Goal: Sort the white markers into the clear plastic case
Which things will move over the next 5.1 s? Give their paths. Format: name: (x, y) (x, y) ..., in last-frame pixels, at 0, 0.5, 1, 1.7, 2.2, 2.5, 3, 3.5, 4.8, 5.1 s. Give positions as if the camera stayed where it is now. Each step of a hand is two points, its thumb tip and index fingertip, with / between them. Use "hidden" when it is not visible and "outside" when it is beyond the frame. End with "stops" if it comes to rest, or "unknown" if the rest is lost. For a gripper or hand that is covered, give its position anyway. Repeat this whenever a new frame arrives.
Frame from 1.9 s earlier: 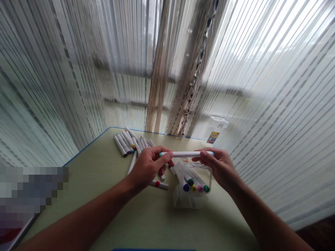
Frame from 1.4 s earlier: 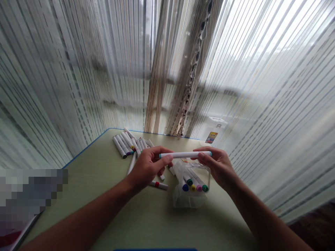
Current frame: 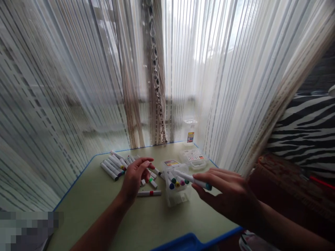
white marker with turquoise ends: (192, 180) (177, 180) (174, 178) (178, 177) stops
white marker with dark gray ends: (109, 172) (109, 172) (109, 172) (109, 172) (109, 172) (109, 172) (109, 172) (109, 172) hidden (113, 142)
left hand: (151, 161)/(154, 161) (151, 162)/(153, 162) (151, 162)/(154, 162) (153, 163)/(155, 163) (154, 163)/(149, 179) (155, 164)/(150, 180) (157, 165)/(152, 182) (147, 160)/(147, 171) (108, 168)/(101, 166) (114, 150)/(115, 149)
right hand: (196, 186)/(194, 182) (178, 189)/(178, 182) (178, 189)/(175, 179) (180, 139)/(178, 142) (177, 150)/(174, 151) (176, 151)/(174, 154) (175, 152)/(174, 157) (174, 155)/(173, 160) stops

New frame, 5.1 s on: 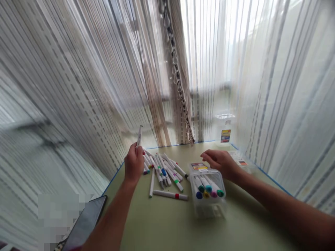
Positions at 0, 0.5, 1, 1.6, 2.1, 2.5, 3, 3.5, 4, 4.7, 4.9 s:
white marker with dark gray ends: (140, 139) (179, 156) (185, 167) (184, 159) (181, 163) (185, 171) (211, 166) (188, 159) (190, 161) stops
left hand: (141, 146)/(142, 146) (175, 161)/(177, 159) (176, 167)/(177, 169) (171, 160)/(175, 160) (170, 160)/(172, 160) (183, 179)/(185, 168) (190, 178)/(194, 170) (169, 159)/(175, 160) (174, 163)/(178, 163) (174, 163)/(176, 163) (177, 164)/(178, 165)
right hand: (202, 155)/(202, 161) (226, 138)/(214, 143) unknown

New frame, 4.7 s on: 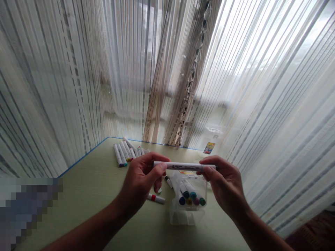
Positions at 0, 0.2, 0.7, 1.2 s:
left hand: (169, 164)/(169, 165) (172, 167)/(170, 167) (176, 171)/(172, 167) (172, 165)/(172, 165)

